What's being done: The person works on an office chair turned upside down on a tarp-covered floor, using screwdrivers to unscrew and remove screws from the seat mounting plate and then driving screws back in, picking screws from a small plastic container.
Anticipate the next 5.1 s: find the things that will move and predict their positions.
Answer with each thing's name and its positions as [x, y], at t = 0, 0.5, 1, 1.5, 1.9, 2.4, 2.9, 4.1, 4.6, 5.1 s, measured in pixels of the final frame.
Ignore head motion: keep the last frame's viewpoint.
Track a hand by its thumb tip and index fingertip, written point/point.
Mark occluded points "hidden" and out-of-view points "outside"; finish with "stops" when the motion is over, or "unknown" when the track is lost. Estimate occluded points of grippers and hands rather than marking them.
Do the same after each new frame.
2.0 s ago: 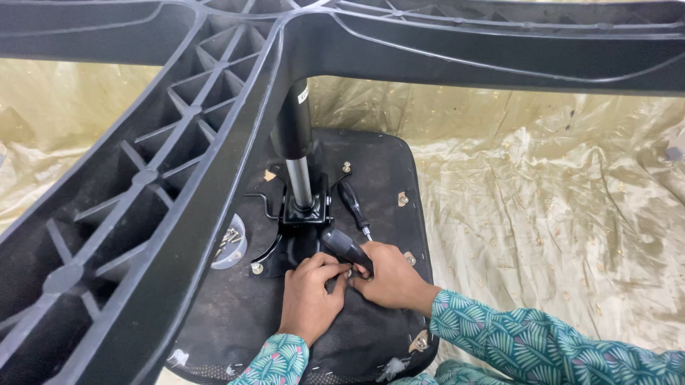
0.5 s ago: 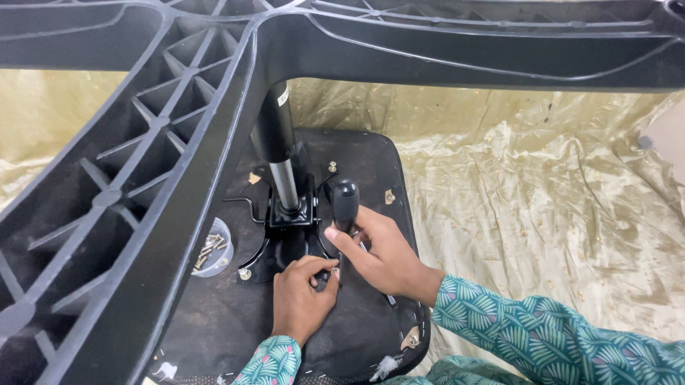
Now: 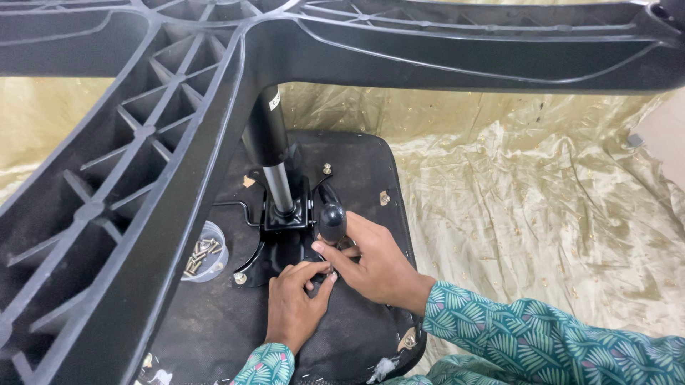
black-handled screwdriver with dark shaft: [333, 232] [334, 238] [325, 240] [350, 236] [323, 235] [339, 239] [325, 238] [342, 250] [338, 250] [340, 241]
right hand: [318, 248]/[322, 236] [319, 254]/[322, 247] [316, 259]/[311, 242] [337, 257]/[322, 235] [319, 261]/[314, 244] [309, 264]/[337, 248] [318, 261]/[317, 247] [335, 282]/[349, 273] [343, 280]/[350, 273] [343, 260]/[350, 265]

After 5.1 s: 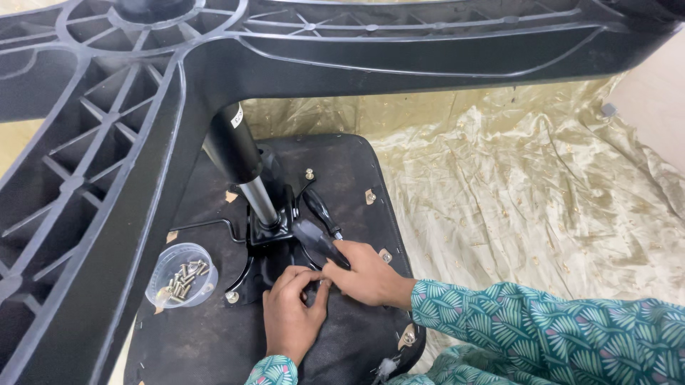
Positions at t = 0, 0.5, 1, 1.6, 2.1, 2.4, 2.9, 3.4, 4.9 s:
black-handled screwdriver with dark shaft: [325, 247] [328, 228] [324, 239] [321, 247] [332, 213] [329, 255] [331, 247] [331, 240] [319, 241]
right hand: [330, 267]/[337, 272] [317, 247]/[321, 238] [318, 264]/[314, 250] [306, 269]/[312, 248] [324, 228]/[335, 233] [336, 286]/[340, 277] [335, 284]/[340, 273] [335, 259]/[339, 265] [310, 263]/[309, 252]

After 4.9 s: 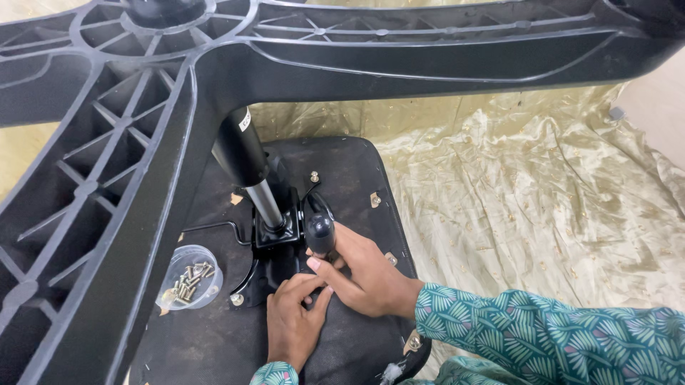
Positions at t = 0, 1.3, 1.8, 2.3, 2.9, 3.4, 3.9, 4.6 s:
black-handled screwdriver with dark shaft: [321, 240] [333, 206] [345, 213] [412, 194] [413, 207] [409, 213] [405, 205] [397, 206]
left hand: [331, 292]/[327, 281] [336, 289]/[330, 278] [336, 285]/[326, 274] [356, 279]/[348, 257] [386, 260]/[383, 253] stops
right hand: [313, 261]/[312, 251] [318, 230]/[330, 225] [330, 236]/[326, 221] [391, 213]/[391, 204] [393, 224]/[393, 216] [382, 229]/[390, 223] [382, 229]/[383, 219] [387, 230]/[385, 212]

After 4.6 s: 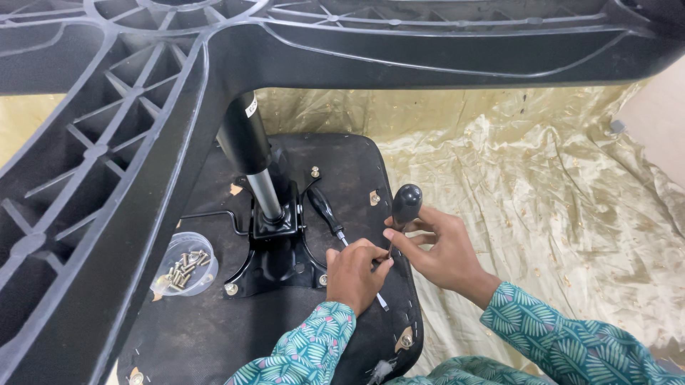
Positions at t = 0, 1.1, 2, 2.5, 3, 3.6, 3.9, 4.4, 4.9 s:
black-handled screwdriver with dark shaft: [404, 212] [363, 215] [331, 245] [330, 236] [320, 240] [312, 250] [319, 225] [310, 258] [324, 254]
silver screw: [323, 279] [323, 279] [320, 287] [322, 287] stops
left hand: [390, 263]/[387, 259] [326, 290]/[325, 265] [329, 292]/[322, 287] [328, 292]/[324, 286] [329, 294]/[322, 288] [327, 292]/[320, 288] [327, 294]/[322, 287] stops
right hand: [392, 236]/[391, 217] [345, 236]/[344, 223] [311, 271]/[319, 257] [316, 270]/[314, 253] [309, 269]/[314, 258] [307, 278]/[308, 265] [313, 252]/[309, 244] [325, 288]/[326, 281] [324, 292]/[337, 285]

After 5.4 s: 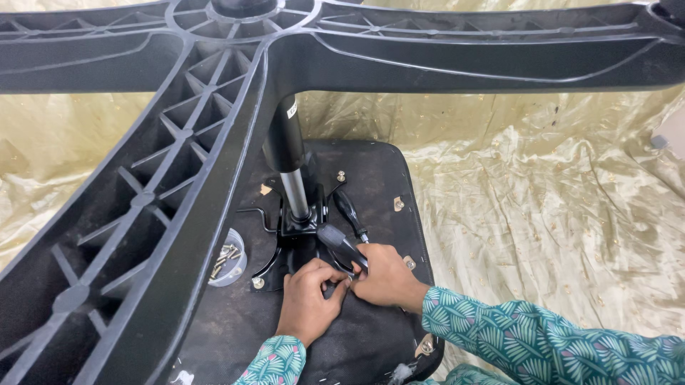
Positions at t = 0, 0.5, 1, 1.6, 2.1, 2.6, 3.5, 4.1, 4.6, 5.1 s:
black-handled screwdriver with dark shaft: [346, 248] [348, 217] [344, 225] [346, 234] [348, 236] [348, 238] [346, 246] [347, 243] [357, 242] [355, 240]
right hand: [354, 281]/[364, 275] [339, 236]/[347, 242] [331, 247]/[333, 237] [334, 256]/[334, 245] [337, 258]/[335, 244] [337, 260]/[335, 244] [339, 270]/[333, 252] [336, 269]/[335, 251] [335, 264]/[337, 261] [324, 263]/[345, 258]

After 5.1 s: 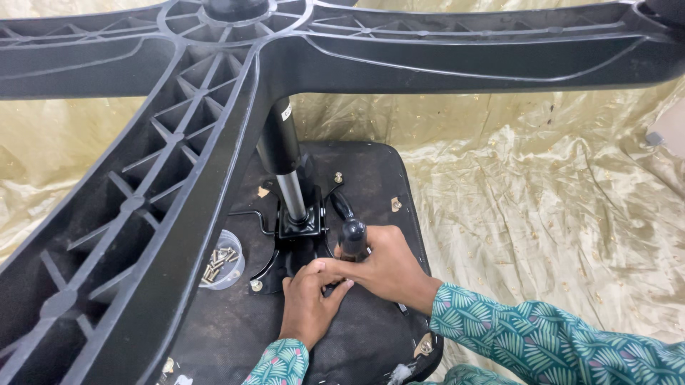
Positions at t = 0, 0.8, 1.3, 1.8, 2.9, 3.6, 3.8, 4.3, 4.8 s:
black-handled screwdriver with dark shaft: [353, 242] [325, 241] [336, 236] [344, 241] [338, 230] [330, 234] [351, 213] [339, 257] [350, 252]
right hand: [322, 265]/[343, 259] [325, 267]/[330, 259] [328, 262]/[332, 250] [326, 269]/[337, 251] [336, 261]/[333, 248] [333, 263]/[328, 252] [347, 236]/[352, 237] [350, 283]/[354, 279] [347, 284]/[355, 278]

